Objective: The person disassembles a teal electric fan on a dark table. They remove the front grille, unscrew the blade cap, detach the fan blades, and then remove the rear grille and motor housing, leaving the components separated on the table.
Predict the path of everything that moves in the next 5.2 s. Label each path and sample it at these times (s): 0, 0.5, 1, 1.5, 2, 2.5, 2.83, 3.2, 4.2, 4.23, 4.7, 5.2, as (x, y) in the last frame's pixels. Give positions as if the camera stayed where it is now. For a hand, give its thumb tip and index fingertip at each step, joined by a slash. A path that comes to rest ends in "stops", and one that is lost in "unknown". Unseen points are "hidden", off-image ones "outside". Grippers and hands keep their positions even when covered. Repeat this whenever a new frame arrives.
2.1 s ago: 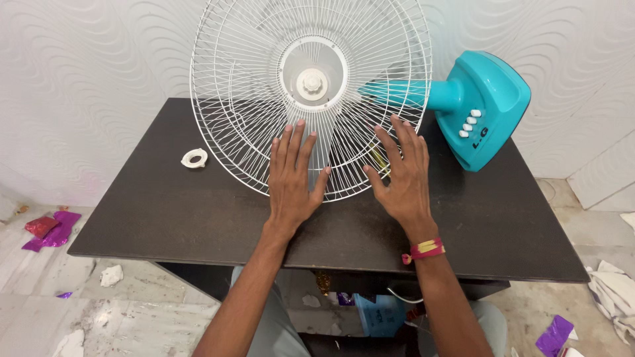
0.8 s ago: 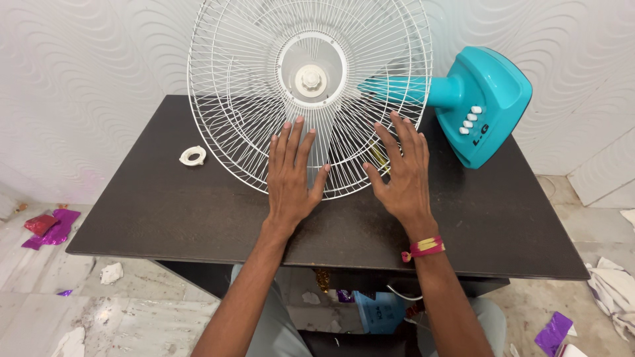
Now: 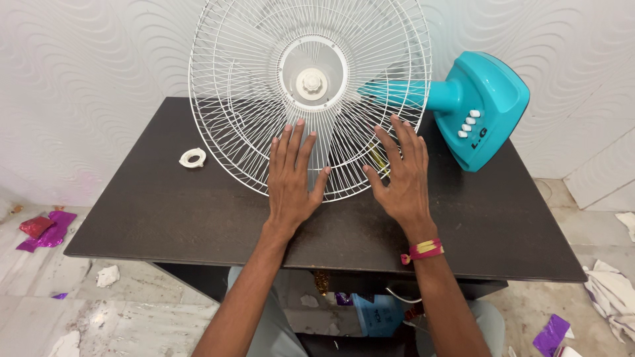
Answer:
white wire front grille: (312, 73) (312, 73) (312, 73) (312, 72) (308, 71) (296, 72) (254, 96) (193, 111) (53, 173) (60, 175) (75, 169) (97, 176)
white plastic ring nut: (192, 159) (192, 159) (192, 159) (192, 159) (192, 159) (192, 159) (192, 159) (192, 159) (192, 159) (192, 159) (187, 152) (170, 201)
left hand: (328, 168)/(312, 133) (328, 166)/(311, 131) (263, 145)/(225, 139) (263, 146)/(228, 141) (259, 149)/(229, 149) (220, 167)/(169, 173) (134, 188)/(172, 173) (43, 226)/(97, 232) (121, 210)/(88, 246) (123, 211)/(90, 247) (137, 215)/(105, 248) (152, 212)/(123, 236)
right hand: (363, 168)/(378, 127) (375, 155)/(402, 121) (385, 148)/(419, 122) (377, 154)/(415, 123) (368, 158)/(408, 127) (376, 161)/(413, 127) (351, 169)/(377, 130) (310, 180)/(333, 134) (269, 201)/(264, 188) (260, 204)/(254, 188) (176, 199)/(181, 157) (195, 211)/(189, 184)

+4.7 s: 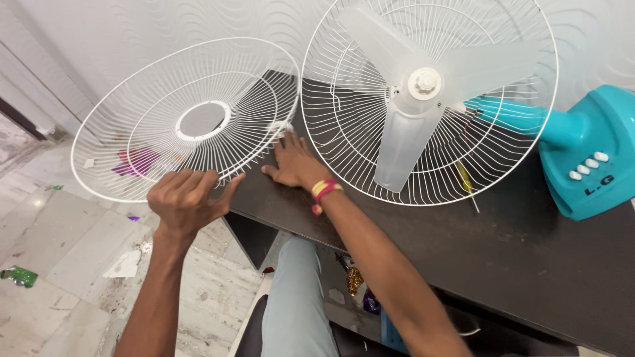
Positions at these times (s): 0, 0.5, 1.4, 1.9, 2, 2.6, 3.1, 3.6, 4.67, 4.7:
white wire front grille: (202, 121) (214, 132) (246, 119) (261, 118) (262, 119) (258, 117) (256, 117) (256, 118) (262, 113) (262, 113)
white plastic ring nut: (281, 128) (257, 169) (208, 257) stops
translucent three-blade propeller: (419, 93) (419, 93) (419, 93) (419, 93) (419, 93) (419, 93) (419, 93) (419, 93) (453, 96) (452, 96)
teal fan body with rear grille: (526, 120) (526, 120) (526, 120) (527, 113) (525, 114) (542, 120) (553, 124) (553, 125) (571, 125) (571, 125)
left hand: (236, 173)/(207, 195) (246, 175)/(220, 189) (272, 176)/(251, 179) (284, 178)/(265, 179) (285, 177)/(269, 176) (287, 180)/(269, 175) (283, 183)/(265, 178) (284, 165)/(266, 172) (421, 193)/(391, 129) (419, 191)/(389, 128)
right hand: (262, 168)/(274, 131) (277, 183)/(276, 157) (491, 117)/(512, 117) (535, 134)/(517, 135) (537, 133)/(518, 132) (554, 146)/(557, 143) (570, 156)/(568, 156) (572, 161)/(568, 162) (443, 144)/(446, 144) (438, 146)/(442, 147)

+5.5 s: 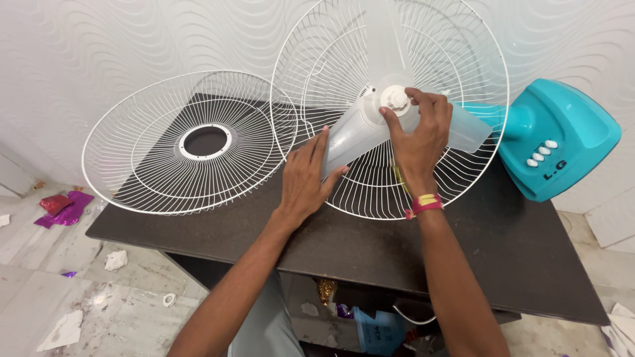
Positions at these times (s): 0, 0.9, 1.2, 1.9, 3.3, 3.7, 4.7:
left hand: (347, 168)/(323, 128) (340, 161)/(322, 125) (335, 160)/(319, 123) (337, 159)/(316, 124) (368, 208)/(376, 165) (350, 181)/(342, 141) (351, 184)/(350, 154)
right hand: (382, 113)/(407, 94) (390, 106)/(400, 90) (389, 106)/(399, 91) (385, 106)/(395, 89) (390, 108)/(394, 85) (378, 103)/(404, 91) (375, 115)/(400, 92)

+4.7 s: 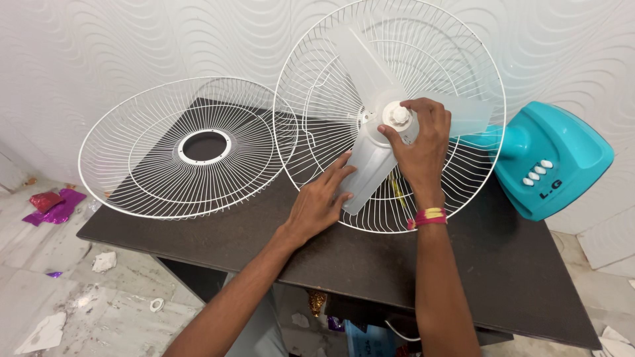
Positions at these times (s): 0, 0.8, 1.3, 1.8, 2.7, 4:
left hand: (352, 197)/(353, 167) (341, 182)/(342, 166) (346, 187)/(342, 166) (348, 189)/(343, 166) (345, 184)/(333, 152) (348, 184)/(336, 154)
right hand: (379, 130)/(405, 109) (472, 310)/(478, 286) unknown

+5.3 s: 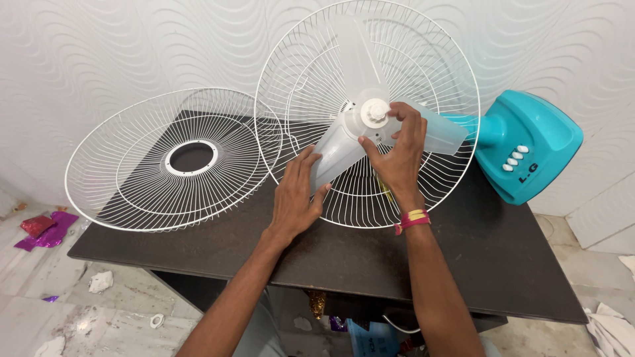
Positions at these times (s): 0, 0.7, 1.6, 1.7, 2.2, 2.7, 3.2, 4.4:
white blade cap: (375, 112) (374, 112) (376, 112) (374, 112) (375, 112) (374, 111) (374, 111) (376, 178)
right hand: (359, 140)/(390, 106) (359, 142)/(383, 102) (357, 140)/(390, 103) (357, 140)/(386, 107) (356, 140)/(386, 100) (358, 139)/(386, 108) (357, 140)/(389, 102) (361, 137)/(373, 109)

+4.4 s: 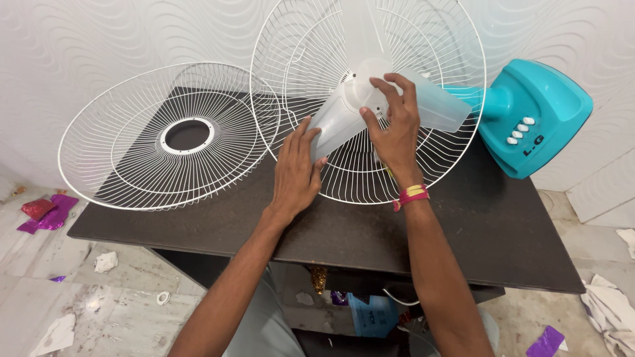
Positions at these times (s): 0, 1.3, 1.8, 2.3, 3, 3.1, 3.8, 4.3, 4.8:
white blade cap: (377, 155) (363, 187) (233, 138) (228, 154) stops
translucent three-blade propeller: (371, 87) (370, 91) (367, 90) (367, 89) (376, 85) (375, 85) (376, 84) (380, 78) (265, 68)
left hand: (326, 156)/(316, 129) (358, 197)/(354, 184) (222, 135)/(221, 128) (217, 126)/(218, 131) (358, 91)/(336, 89) (374, 88)/(347, 85) (385, 82)/(375, 87) (380, 76)/(374, 74) (254, 68)/(257, 72)
right hand: (362, 112)/(374, 83) (373, 111)/(378, 97) (370, 112)/(375, 97) (370, 109)/(375, 95) (435, 102)/(417, 116) (433, 102)/(418, 116) (399, 94)/(395, 93) (409, 93)/(401, 85) (363, 103)/(359, 112)

